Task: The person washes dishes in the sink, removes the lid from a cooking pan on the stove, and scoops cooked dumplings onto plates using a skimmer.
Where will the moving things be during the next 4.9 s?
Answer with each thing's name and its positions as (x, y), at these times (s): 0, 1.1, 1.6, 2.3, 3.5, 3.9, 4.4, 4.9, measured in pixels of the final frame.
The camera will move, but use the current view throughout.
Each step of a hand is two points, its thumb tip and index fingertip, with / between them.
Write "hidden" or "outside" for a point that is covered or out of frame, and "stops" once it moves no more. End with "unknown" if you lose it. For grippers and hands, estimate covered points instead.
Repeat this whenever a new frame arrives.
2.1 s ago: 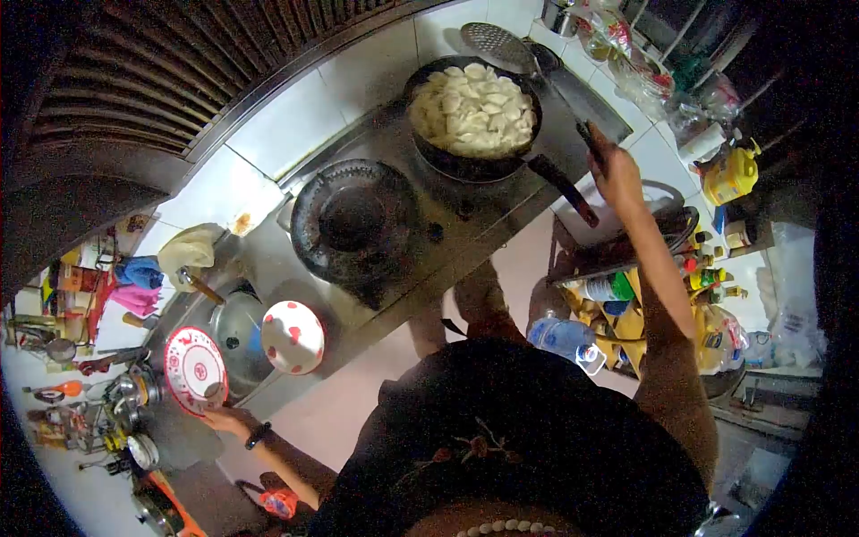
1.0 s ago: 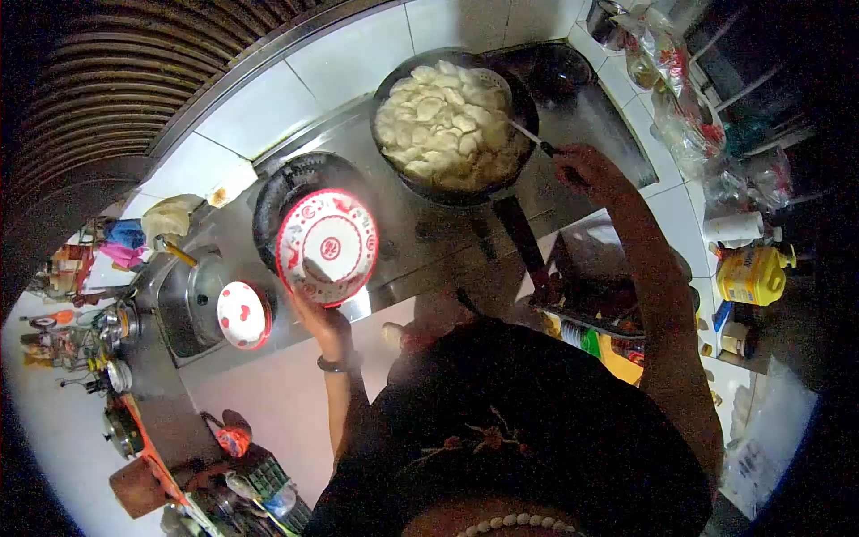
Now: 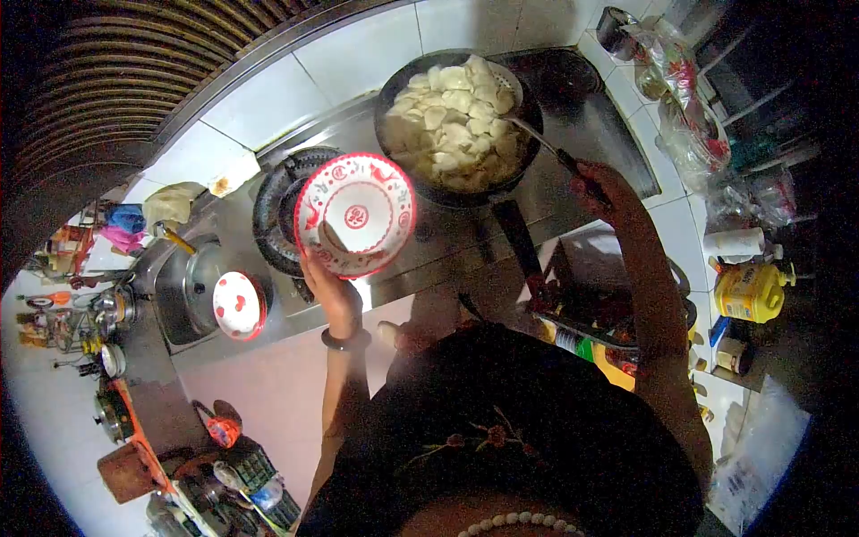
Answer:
metal skimmer with black handle: (521, 124) (511, 119) (511, 118) (476, 132) (534, 76) (514, 84) (484, 110) (484, 101)
white plate with red patterned rim: (356, 216) (370, 155) (370, 153) (409, 137) (274, 249) (168, 359) (149, 373) (150, 365)
left hand: (308, 257)/(315, 241) (322, 181)/(328, 171) (324, 177)/(327, 169) (366, 160)/(364, 150) (257, 302)/(260, 288) (166, 387)/(173, 375) (153, 388)/(155, 381) (154, 382)/(162, 376)
right hand: (583, 168)/(578, 169) (587, 171)/(581, 172) (590, 169)/(583, 173) (565, 203)/(551, 191) (580, 153)/(580, 132) (531, 142)/(533, 133) (463, 170)/(475, 159) (486, 168)/(494, 155)

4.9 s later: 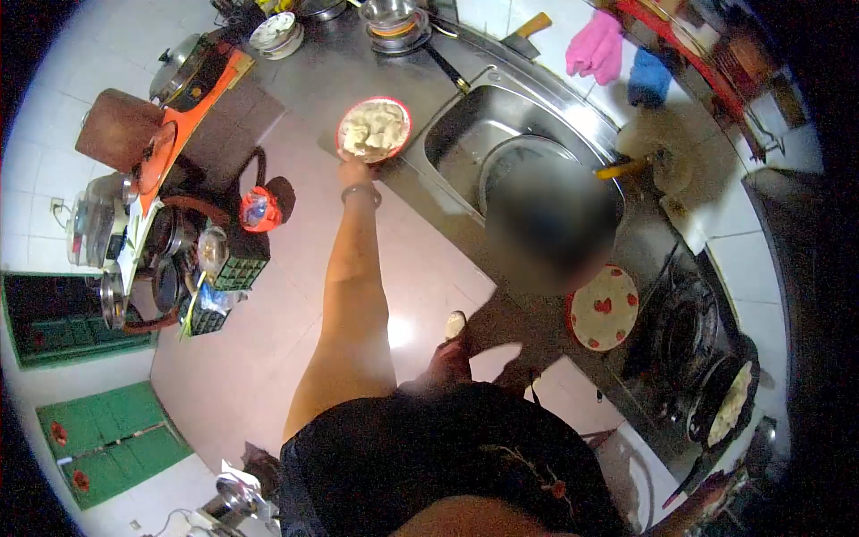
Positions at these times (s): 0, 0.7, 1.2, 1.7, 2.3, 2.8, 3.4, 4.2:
metal skimmer with black handle: (752, 459) (755, 444) (748, 453) (734, 438) (729, 435) (734, 443) (741, 458) (747, 463)
white plate with red patterned rim: (373, 130) (394, 140) stops
white bowl with red hearts: (603, 307) (605, 306) (592, 295) (653, 348) (681, 370) (712, 395) (742, 404) (744, 408)
left hand: (345, 150)/(360, 156) (578, 306)/(564, 299) (565, 300)/(555, 282) (630, 337)/(631, 324) (659, 367)/(662, 345) (711, 385)/(702, 376) (749, 399)/(749, 383) (753, 405)/(754, 388)
right hand: (730, 469)/(731, 462) (729, 479)/(730, 471) (722, 481)/(725, 476) (709, 466)/(718, 460) (718, 458)/(717, 453) (721, 467)/(718, 468) (726, 484)/(721, 487) (724, 499)/(721, 498)

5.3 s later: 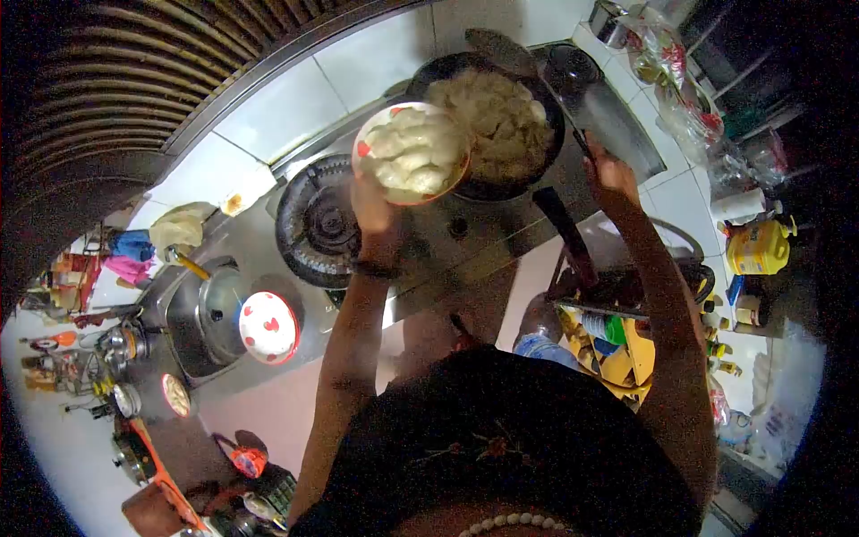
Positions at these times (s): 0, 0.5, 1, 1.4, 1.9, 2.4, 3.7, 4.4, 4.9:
metal skimmer with black handle: (540, 83) (516, 104) (524, 123) (523, 114) (462, 139) (458, 107) (405, 171) (279, 308) (224, 364)
white bowl with red hearts: (412, 153) (404, 166) (407, 168) (412, 155) (413, 155) (393, 165) (290, 314) (174, 439) (162, 434)
left hand: (362, 168)/(375, 155) (402, 187)/(366, 160) (389, 184)/(369, 161) (358, 173)/(370, 159) (358, 172)/(365, 161) (333, 185)/(349, 167) (248, 371)/(255, 339) (170, 484)/(170, 463) (158, 463)/(160, 450)
right hand: (589, 160)/(590, 133) (561, 155)/(554, 137) (578, 157)/(575, 168) (597, 164)/(590, 175) (564, 198)/(550, 182) (556, 205)/(546, 178) (555, 288)/(555, 256) (455, 452)/(442, 444) (324, 455)/(323, 459)

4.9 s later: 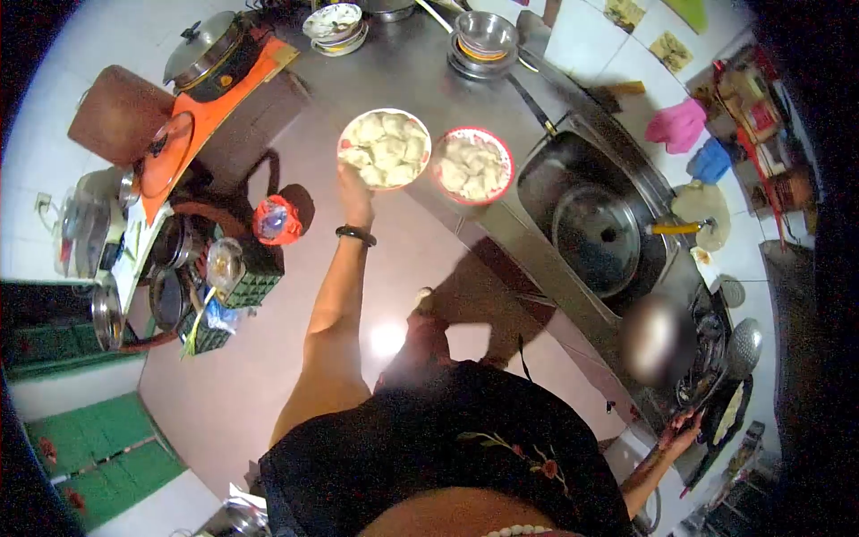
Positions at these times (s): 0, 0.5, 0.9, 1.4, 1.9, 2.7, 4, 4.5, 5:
metal skimmer with black handle: (727, 376) (708, 382) (706, 390) (658, 301) (651, 298) (702, 334) (711, 352) stops
white bowl with red hearts: (384, 149) (384, 127) (396, 119) (355, 107) stops
white bowl with red hearts: (652, 338) (652, 338) (652, 338) (652, 338) (652, 338) (623, 286) (706, 336) stops
left hand: (343, 163)/(354, 153) (345, 130)/(358, 128) (369, 130)/(369, 124) (311, 153)/(315, 153) (542, 259)/(548, 242) (555, 254)/(568, 238) (602, 289)/(611, 273) (642, 305)/(646, 286) (677, 310)/(672, 298)
right hand: (700, 414)/(692, 415) (676, 422)/(674, 416) (668, 431)/(667, 421) (634, 346)/(621, 344) (630, 346)/(620, 348) (679, 383)/(679, 371) (695, 384)/(695, 380) stops

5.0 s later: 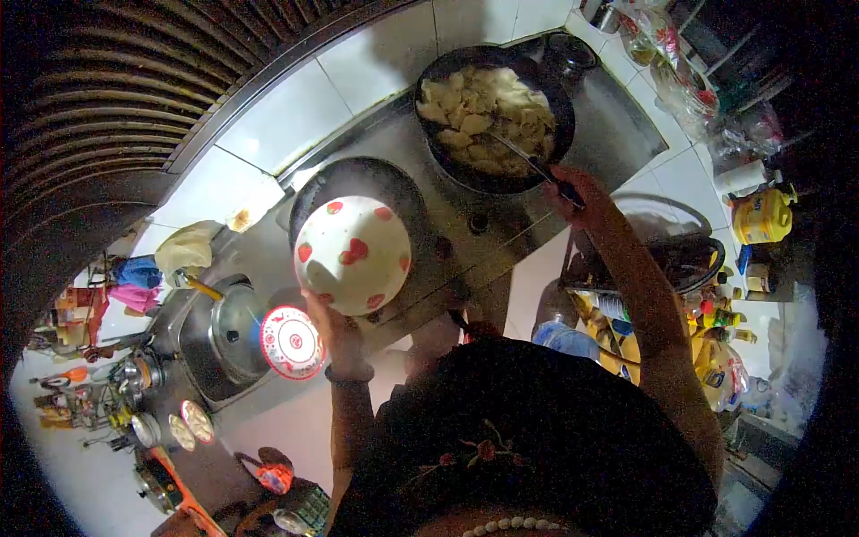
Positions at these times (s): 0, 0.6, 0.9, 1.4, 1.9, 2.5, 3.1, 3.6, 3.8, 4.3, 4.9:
metal skimmer with black handle: (499, 138) (537, 134) (547, 134) (548, 137) (553, 140) (553, 125) (512, 116) (507, 98) (514, 73) (472, 115) (430, 183)
white bowl with red hearts: (353, 255) (382, 160) (392, 132) (405, 129) (416, 126) (427, 115) (444, 119) (432, 128) (420, 136) (285, 284) (192, 455)
left hand: (308, 293)/(311, 272) (330, 184)/(330, 159) (347, 147)/(347, 134) (362, 137)/(362, 127) (378, 131)/(374, 125) (389, 116)/(388, 111) (390, 122)/(408, 102) (369, 141)/(395, 125) (357, 153)/(384, 132) (246, 321)/(263, 284) (193, 474)/(192, 454)
right hand: (558, 170)/(556, 180) (589, 206)/(589, 189) (605, 185)/(599, 189) (610, 190)/(602, 193) (613, 195)/(606, 206) (623, 192)/(612, 196) (579, 213)/(561, 193) (567, 223)/(567, 179) (572, 215)/(577, 177) (529, 232)/(530, 208) (465, 259)/(473, 236)

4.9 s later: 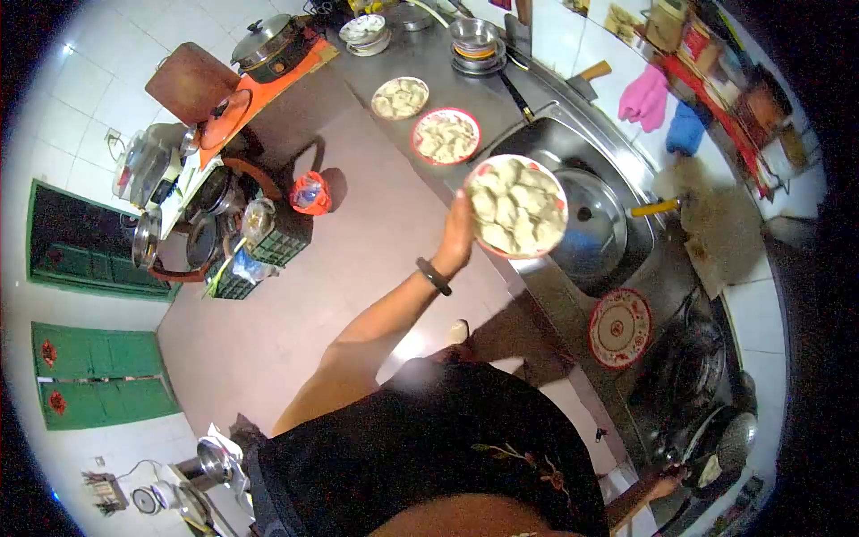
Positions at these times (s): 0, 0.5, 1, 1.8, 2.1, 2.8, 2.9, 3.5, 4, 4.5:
metal skimmer with black handle: (718, 450) (724, 409) (699, 406) (688, 368) (687, 381) (662, 418) (660, 425) (695, 464) (717, 502) (724, 485)
white bowl with red hearts: (515, 205) (391, 108) (353, 71) (374, 80) stops
white plate with red patterned rim: (619, 328) (619, 328) (619, 328) (619, 328) (619, 328) (619, 328) (619, 328) (619, 328) (625, 330) (597, 302)
left hand: (464, 192)/(486, 183) (342, 113)/(363, 108) (324, 76)/(339, 74) (346, 82)/(355, 88) (348, 89)/(350, 87) (546, 292)/(556, 284) (571, 307)/(584, 300) (588, 295)/(592, 294) (625, 317)/(620, 304) (583, 291)/(585, 279)
right hand: (675, 473)/(684, 472) (694, 423)/(689, 412) (658, 396)/(670, 405) (638, 384)/(647, 387) (634, 420)/(638, 411) (604, 456)/(598, 451) (597, 464)/(599, 455) (637, 499)/(644, 490) (677, 526)/(685, 526) (695, 508)/(701, 505)

